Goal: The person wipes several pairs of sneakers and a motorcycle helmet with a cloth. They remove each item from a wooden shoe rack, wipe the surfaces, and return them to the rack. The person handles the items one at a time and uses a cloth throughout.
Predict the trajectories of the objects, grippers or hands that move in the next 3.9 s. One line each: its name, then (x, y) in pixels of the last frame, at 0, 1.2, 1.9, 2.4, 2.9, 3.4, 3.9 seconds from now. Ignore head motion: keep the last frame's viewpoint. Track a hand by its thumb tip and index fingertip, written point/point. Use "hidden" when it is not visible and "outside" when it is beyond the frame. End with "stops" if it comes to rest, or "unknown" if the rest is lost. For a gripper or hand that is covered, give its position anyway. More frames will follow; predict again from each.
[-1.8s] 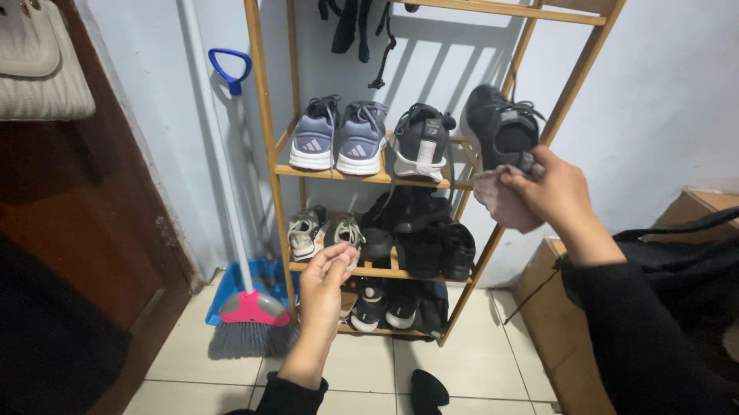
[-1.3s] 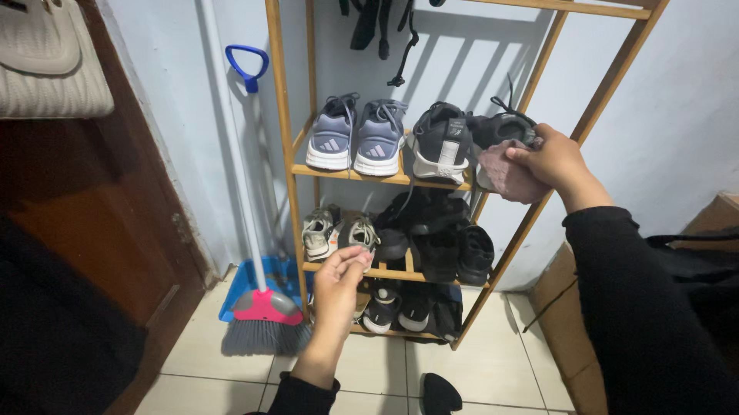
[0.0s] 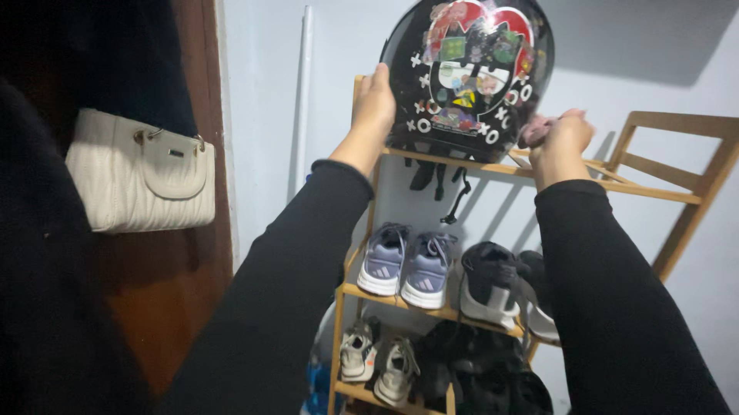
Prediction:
pink cloth: (538, 130) hidden (527, 124) (562, 196) (651, 316) (549, 392) (558, 269)
black motorcycle helmet with stickers: (465, 76) (505, 164) (476, 31) (502, 73) (476, 315) outside (463, 404)
left hand: (380, 65)/(385, 73) (347, 151)/(384, 145) (326, 43)/(363, 38) (320, 60)/(374, 48) (319, 303)/(352, 302) (351, 388)/(366, 383) (322, 344)/(344, 344)
right hand: (576, 110)/(562, 116) (552, 163)/(528, 155) (556, 92)/(524, 84) (577, 121)/(536, 107) (602, 297)/(598, 263) (593, 412)/(553, 354) (583, 295)/(536, 284)

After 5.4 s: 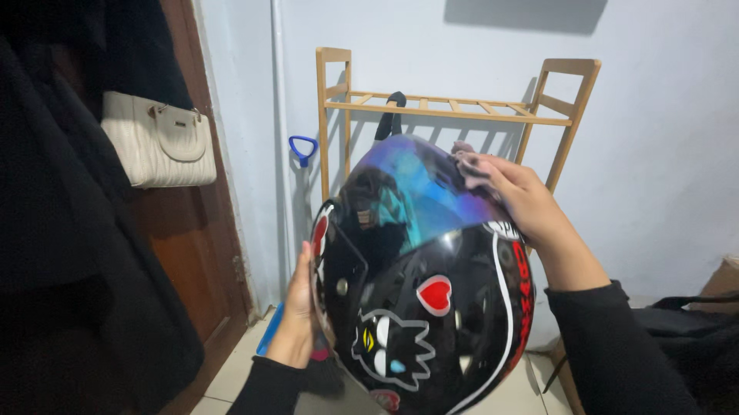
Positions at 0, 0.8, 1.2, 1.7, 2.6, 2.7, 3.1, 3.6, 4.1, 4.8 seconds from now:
pink cloth: (471, 168) (489, 177) (496, 187) (389, 301) (450, 229) (459, 218) (486, 186) (513, 193) (402, 274) (415, 280)
black motorcycle helmet with stickers: (421, 277) (410, 265) (406, 237) (413, 221) (424, 254) (430, 277) (436, 310) (434, 314) (428, 296) (426, 310)
left hand: (305, 245)/(336, 241) (302, 249)/(335, 243) (295, 242)/(331, 230) (305, 235)/(339, 224) (310, 234)/(340, 237) (323, 248)/(345, 252) (352, 259)/(353, 279) (361, 264)/(361, 280) (370, 261)/(364, 282) (327, 261)/(347, 270)
right hand: (484, 167)/(463, 162) (497, 189)/(478, 188) (509, 201)/(494, 179) (385, 325)/(372, 302) (499, 233)/(484, 235) (507, 220)/(492, 222) (494, 198)/(489, 175) (508, 204)/(495, 187) (384, 309)/(379, 284) (494, 238)/(477, 244)

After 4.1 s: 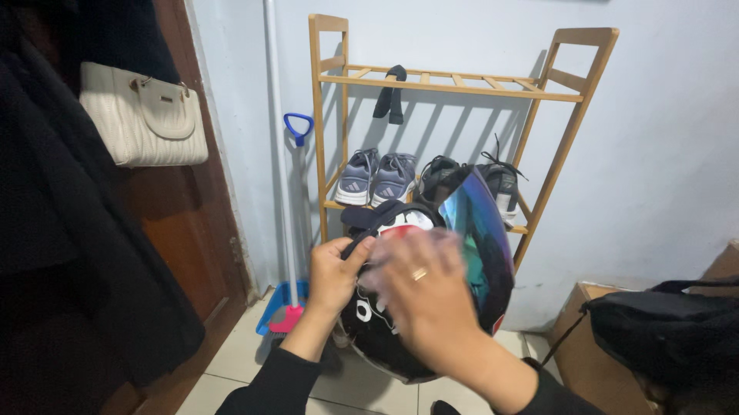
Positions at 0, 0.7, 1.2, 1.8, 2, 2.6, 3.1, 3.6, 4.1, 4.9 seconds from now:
pink cloth: (404, 256) (418, 262) (429, 267) (488, 165) (547, 158) (608, 264) (487, 207) (477, 210) (370, 276) (350, 284)
black motorcycle helmet with stickers: (430, 277) (427, 291) (418, 280) (436, 302) (420, 275) (412, 276) (410, 275) (441, 278) (367, 316) (333, 336)
left hand: (369, 241)/(363, 263) (325, 242)/(345, 250) (323, 244)/(337, 255) (336, 252)/(355, 260) (304, 246)/(327, 245) (261, 251)/(287, 263) (305, 254)/(305, 262) (381, 286)/(362, 277) (347, 242)/(347, 210) (320, 258)/(335, 245)
right hand: (385, 292)/(380, 266) (497, 217)/(479, 223) (449, 274)/(452, 230) (479, 174)/(474, 157) (530, 163)/(533, 148) (608, 262)/(583, 260) (489, 216)/(492, 203) (474, 227)/(484, 197) (371, 295)/(363, 267) (352, 270)/(348, 278)

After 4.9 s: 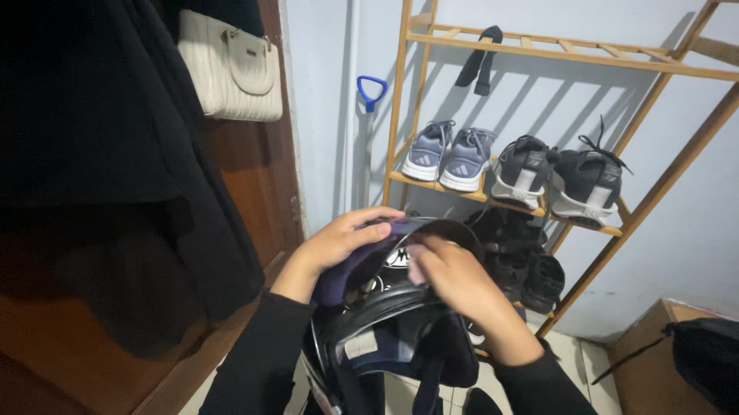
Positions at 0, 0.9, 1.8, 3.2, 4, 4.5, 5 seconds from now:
pink cloth: (416, 264) (374, 282) (526, 242) (357, 254) (431, 222) (379, 251) (401, 229)
black motorcycle helmet with stickers: (393, 314) (400, 314) (382, 307) (358, 306) (367, 307) (348, 307) (352, 313)
left hand: (388, 232)/(402, 221) (374, 227)/(391, 218) (367, 221)/(383, 213) (379, 221)/(386, 198) (403, 229)/(402, 202) (386, 211)/(394, 200) (385, 210)/(397, 204)
right hand: (421, 249)/(414, 257) (375, 285)/(376, 290) (542, 237)/(520, 225) (362, 240)/(342, 228) (462, 220)/(435, 221) (398, 199)/(321, 226) (452, 177)/(379, 180)

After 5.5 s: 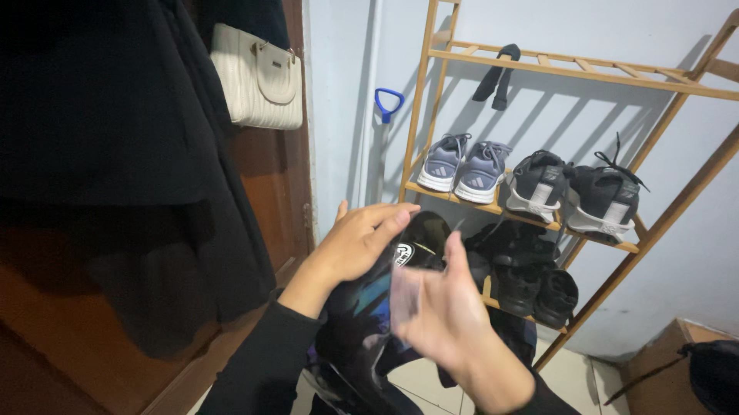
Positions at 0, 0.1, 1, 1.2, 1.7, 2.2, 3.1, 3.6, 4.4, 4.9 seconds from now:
pink cloth: (405, 294) (408, 270) (424, 238) (409, 242) (351, 322) (397, 330) (456, 341) (456, 339) (532, 288) (631, 53)
black motorcycle helmet with stickers: (375, 317) (376, 319) (375, 314) (375, 320) (391, 303) (374, 306) (376, 307) (377, 293) (483, 145) outside
left hand: (407, 216)/(416, 211) (407, 216)/(417, 213) (399, 247)/(408, 218) (388, 229)/(407, 218) (378, 229)/(387, 210) (372, 208)/(374, 196) (367, 181)/(379, 173) (294, 254)/(321, 262) (386, 187)/(361, 115) outside
right hand: (458, 219)/(387, 265) (466, 228)/(388, 244) (493, 230)/(432, 198) (471, 207)/(406, 199) (319, 362)/(337, 286) (410, 378)/(418, 331) (457, 326)/(446, 332) (455, 317)/(457, 304) (574, 240)/(569, 212) outside

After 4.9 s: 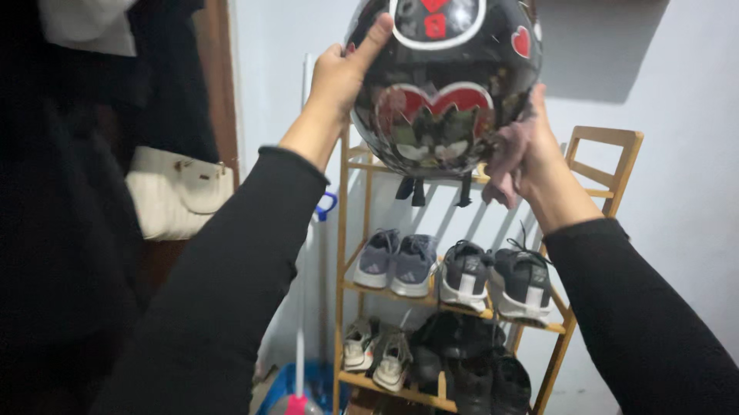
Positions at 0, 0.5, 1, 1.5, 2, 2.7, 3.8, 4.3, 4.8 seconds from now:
pink cloth: (506, 164) (478, 144) (482, 145) (485, 152) (494, 197) outside (364, 379) outside outside
black motorcycle helmet with stickers: (442, 81) (434, 83) (436, 105) (438, 103) (422, 151) (422, 151) (422, 151) hidden hidden
small white sneaker with orange accents: (360, 344) (360, 344) (360, 344) (360, 344) (360, 344) (360, 344) (363, 331) (405, 378) (433, 399)
left hand: (385, 27)/(376, 50) (410, 40)/(391, 36) (396, 48)/(384, 54) (405, 58)/(356, 55) (408, 157)/(374, 131) (379, 375)/(387, 375) (336, 360)/(343, 361) (380, 379)/(391, 386) (401, 410)/outside
right hand: (548, 86)/(495, 93) (510, 85)/(465, 92) (493, 78)/(463, 97) (505, 102)/(476, 132) (511, 147)/(501, 157) outside/(458, 403) (370, 355)/(384, 341) outside outside

